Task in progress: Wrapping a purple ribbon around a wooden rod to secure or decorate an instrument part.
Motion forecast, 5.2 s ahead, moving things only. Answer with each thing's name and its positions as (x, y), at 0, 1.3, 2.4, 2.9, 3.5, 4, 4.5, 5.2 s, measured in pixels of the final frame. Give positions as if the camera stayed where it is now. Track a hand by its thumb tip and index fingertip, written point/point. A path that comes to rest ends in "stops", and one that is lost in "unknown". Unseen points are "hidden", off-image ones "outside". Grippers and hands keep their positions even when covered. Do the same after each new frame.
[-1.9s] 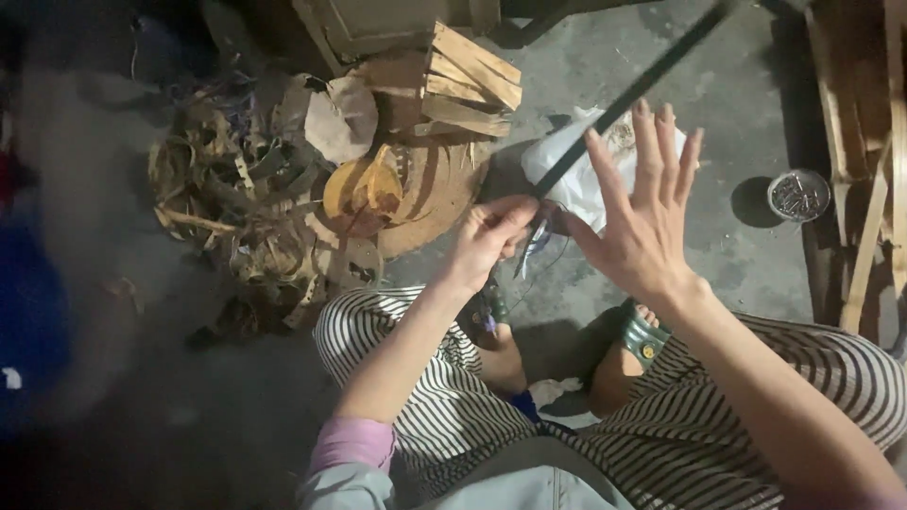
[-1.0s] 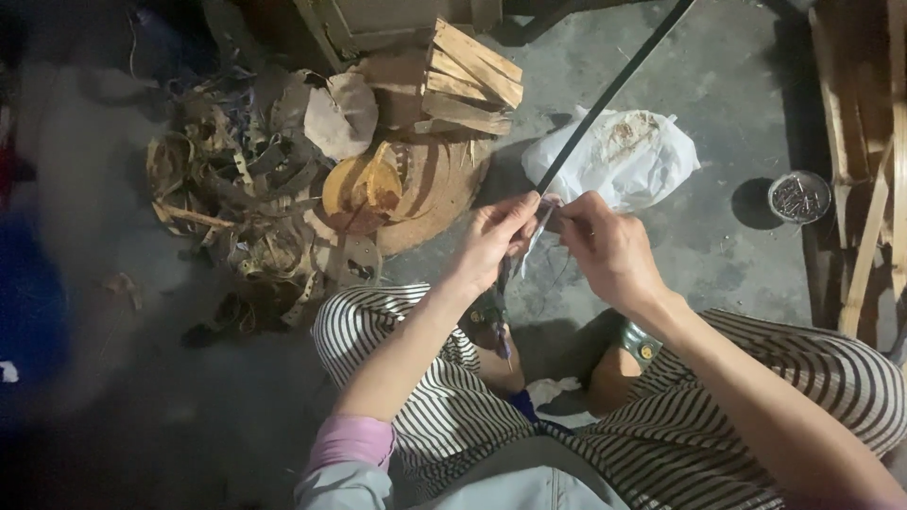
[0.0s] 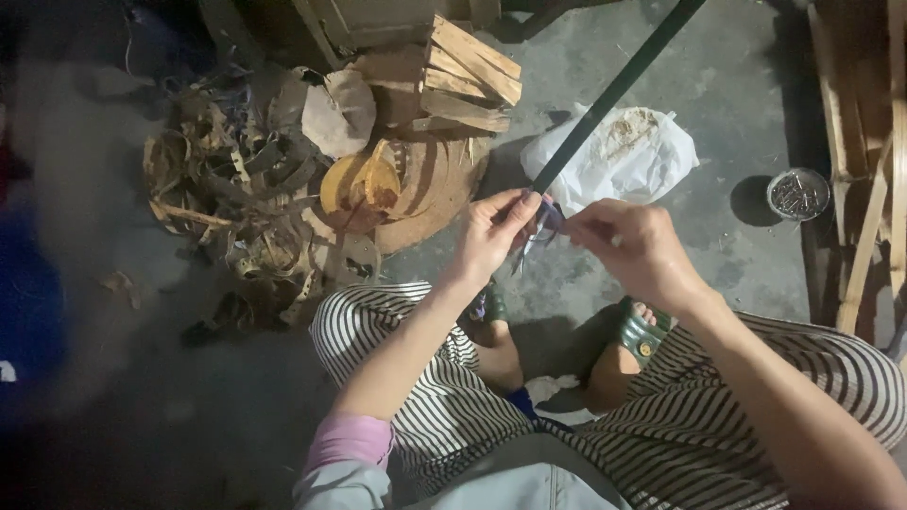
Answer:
green bamboo strip: (565, 152) (586, 174) (590, 176) (590, 180) (585, 175) (596, 188) (587, 181) (592, 196)
purple ribbon: (546, 214) (549, 223) (545, 217) (550, 220) (552, 226) (556, 230) (536, 217) (537, 225)
left hand: (538, 198)/(543, 213) (550, 215)/(545, 234) (552, 212)/(548, 223) (551, 216)/(544, 222) (551, 219)/(547, 229) (559, 231)/(556, 232) (554, 232)/(542, 234) (545, 236)/(536, 236)
right hand: (577, 239)/(567, 235) (562, 231)/(557, 242) (559, 234)/(558, 232) (558, 226)/(560, 227) (560, 225)/(558, 234) (576, 219)/(567, 235) (559, 231)/(559, 229) (557, 235)/(561, 234)

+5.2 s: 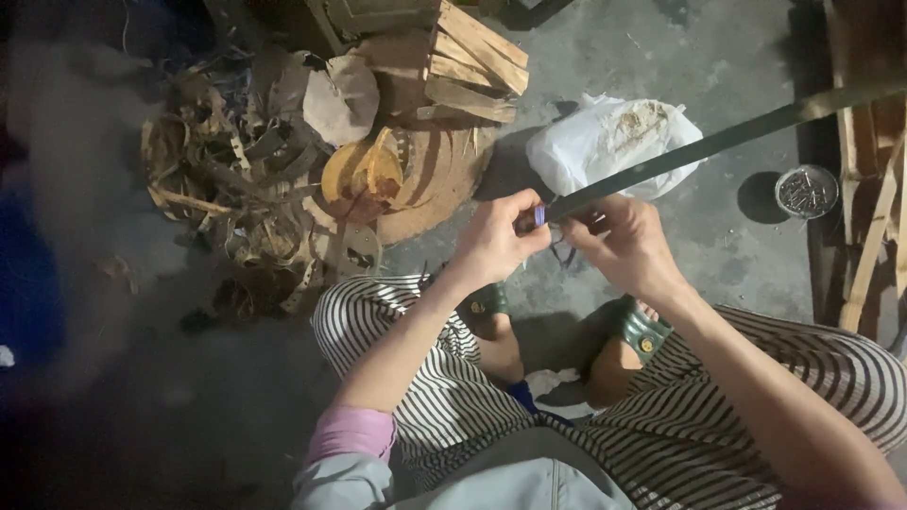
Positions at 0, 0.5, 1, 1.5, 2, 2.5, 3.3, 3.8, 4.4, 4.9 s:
green bamboo strip: (598, 190) (573, 162) (558, 149) (565, 156) (591, 226) (593, 232) (605, 229) (565, 152) (596, 189) (546, 149)
purple ribbon: (541, 218) (545, 209) (547, 205) (541, 212) (578, 228) (582, 224) (588, 208) (528, 180) (532, 197) (530, 200)
left hand: (550, 230)/(540, 229) (544, 213)/(541, 224) (533, 196)/(531, 202) (534, 195)/(534, 197) (568, 234)/(559, 233) (592, 249)/(570, 236) (581, 224)/(568, 249) (522, 173)/(520, 185) (558, 201)/(546, 213) (517, 174)/(540, 203)
right hand: (562, 228)/(566, 228) (565, 214)/(573, 251) (571, 220)/(586, 259) (567, 231)/(581, 244) (588, 189)/(610, 217) (585, 182)/(609, 213) (600, 167)/(599, 201) (667, 242)/(639, 235) (567, 213)/(570, 220) (563, 217)/(555, 227)

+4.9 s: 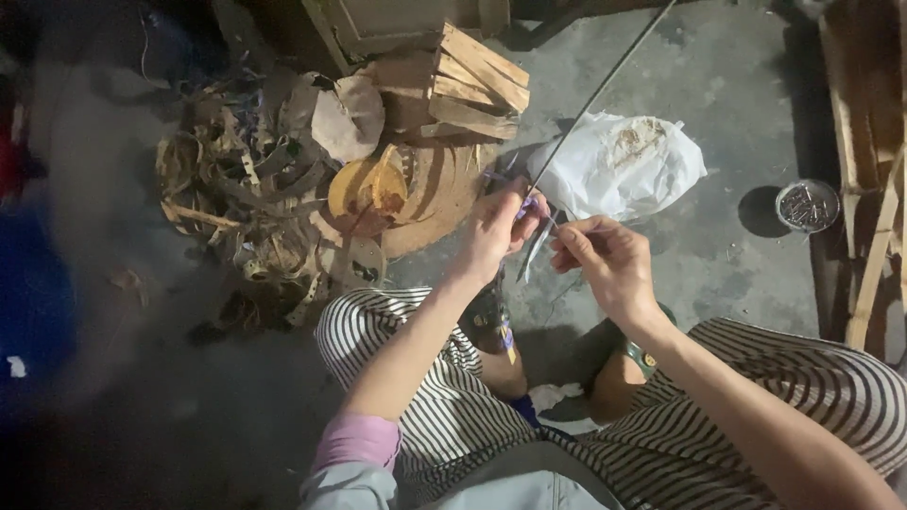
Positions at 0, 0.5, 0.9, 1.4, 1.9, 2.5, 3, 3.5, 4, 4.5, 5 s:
green bamboo strip: (548, 162) (570, 169) (589, 184) (561, 161) (534, 165) (558, 175) (560, 174) (561, 172) (589, 197) (589, 227) (604, 243)
purple ribbon: (533, 211) (545, 217) (548, 228) (547, 211) (529, 209) (533, 213) (534, 210) (533, 211) (545, 214) (548, 217) (591, 242)
left hand: (521, 186)/(543, 214) (536, 193)/(544, 234) (543, 205)/(544, 240) (525, 190)/(544, 218) (509, 182)/(550, 192) (512, 186)/(535, 201) (516, 190)/(530, 205) (519, 192)/(531, 211) (554, 202)/(545, 224) (573, 218)/(563, 242) (579, 238)/(592, 235)
right hand: (566, 228)/(558, 238) (587, 207)/(550, 214) (564, 220)/(555, 228) (556, 217)/(546, 233) (554, 223)/(553, 251) (581, 256)/(568, 258) (572, 260)/(563, 252) (568, 256)/(564, 262) (584, 231)/(576, 232) (611, 208)/(605, 222) (619, 206)/(620, 220)

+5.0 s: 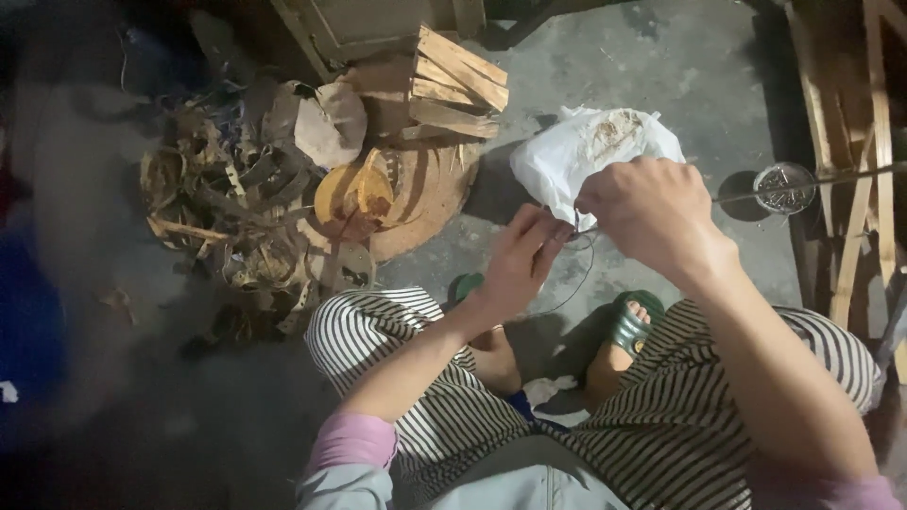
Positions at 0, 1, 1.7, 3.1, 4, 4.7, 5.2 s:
green bamboo strip: (582, 234) (524, 161) (579, 224) (555, 178) (540, 179) (580, 221) (596, 234)
purple ribbon: (571, 234) (507, 203) (548, 249) (528, 211) (517, 219) (538, 242) (556, 234)
left hand: (557, 231)/(571, 227) (485, 175)/(504, 192) (547, 216)/(554, 239) (517, 189)/(526, 206) (507, 188)/(530, 208) (540, 218)/(554, 245) (567, 232)/(567, 247)
right hand: (596, 197)/(599, 211) (552, 232)/(559, 237) (559, 232)/(547, 252) (548, 242)/(543, 232) (543, 232)/(541, 221) (567, 230)/(555, 236) (578, 214)/(573, 215)

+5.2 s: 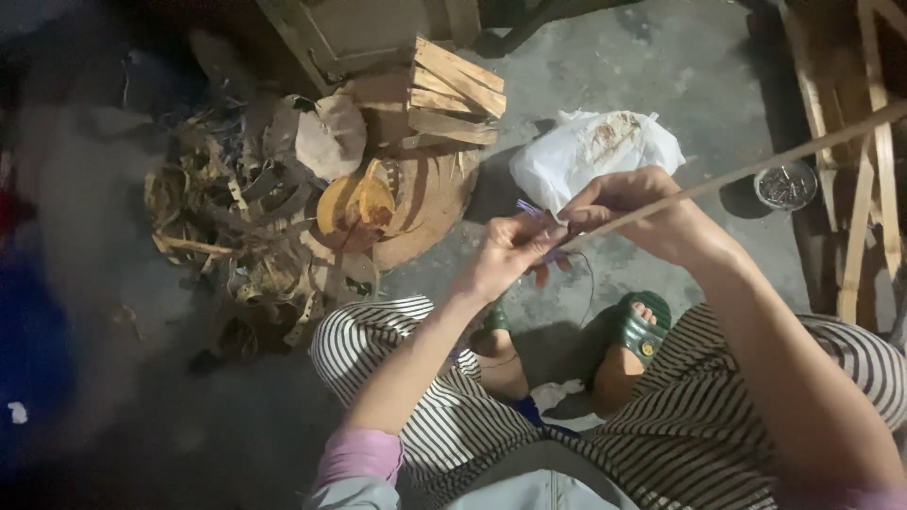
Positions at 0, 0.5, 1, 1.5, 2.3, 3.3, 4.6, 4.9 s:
green bamboo strip: (590, 237) (613, 255) (560, 185) (569, 221) (558, 235) (552, 258) (567, 243) (567, 244)
purple ribbon: (550, 238) (569, 253) (522, 207) (539, 214) (534, 222) (524, 250) (536, 215) (540, 218)
left hand: (561, 236)/(562, 251) (581, 239)/(571, 231) (520, 189)/(516, 188) (539, 204)/(540, 204) (534, 203)/(534, 208) (543, 207)/(538, 202) (536, 235)/(540, 221) (538, 237)/(540, 223)
right hand: (571, 217)/(567, 219) (595, 217)/(585, 216) (611, 229)/(613, 233) (549, 225)/(552, 212) (540, 225)/(544, 220) (528, 235)/(546, 262) (553, 201)/(558, 242) (552, 213)/(556, 245)

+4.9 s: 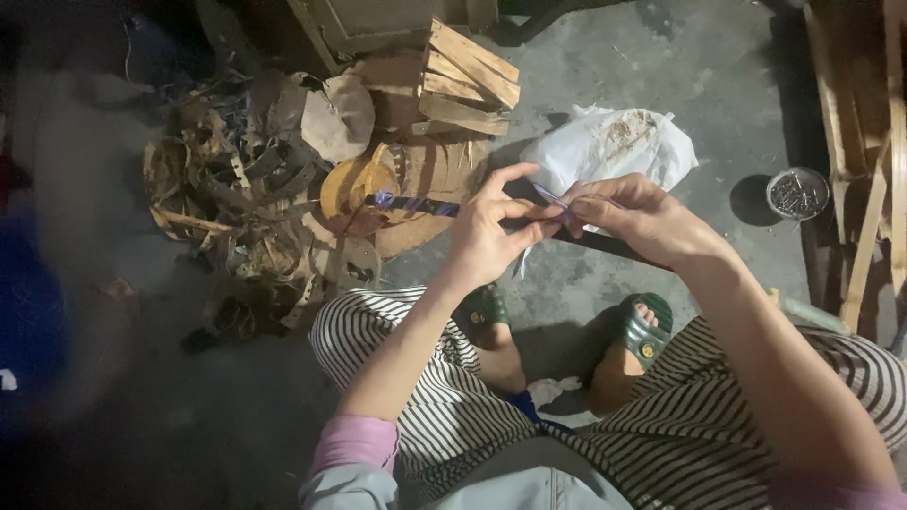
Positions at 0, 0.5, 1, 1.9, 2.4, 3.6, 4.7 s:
green bamboo strip: (584, 239) (589, 242) (589, 244) (571, 231) (562, 226) (572, 196) (564, 209)
purple ribbon: (558, 211) (549, 222) (553, 212) (559, 211) (551, 220) (535, 190) (529, 211)
left hand: (554, 231)/(557, 216) (544, 238)/(555, 218) (551, 237)/(556, 220) (554, 224)/(560, 211) (550, 219)/(551, 202) (548, 237)/(546, 239) (552, 221)/(540, 263)
right hand: (573, 206)/(574, 239) (571, 230)/(558, 231) (568, 225)/(550, 215) (570, 215)/(566, 199) (566, 207)/(566, 201) (594, 170)/(603, 177) (577, 178)/(586, 184)

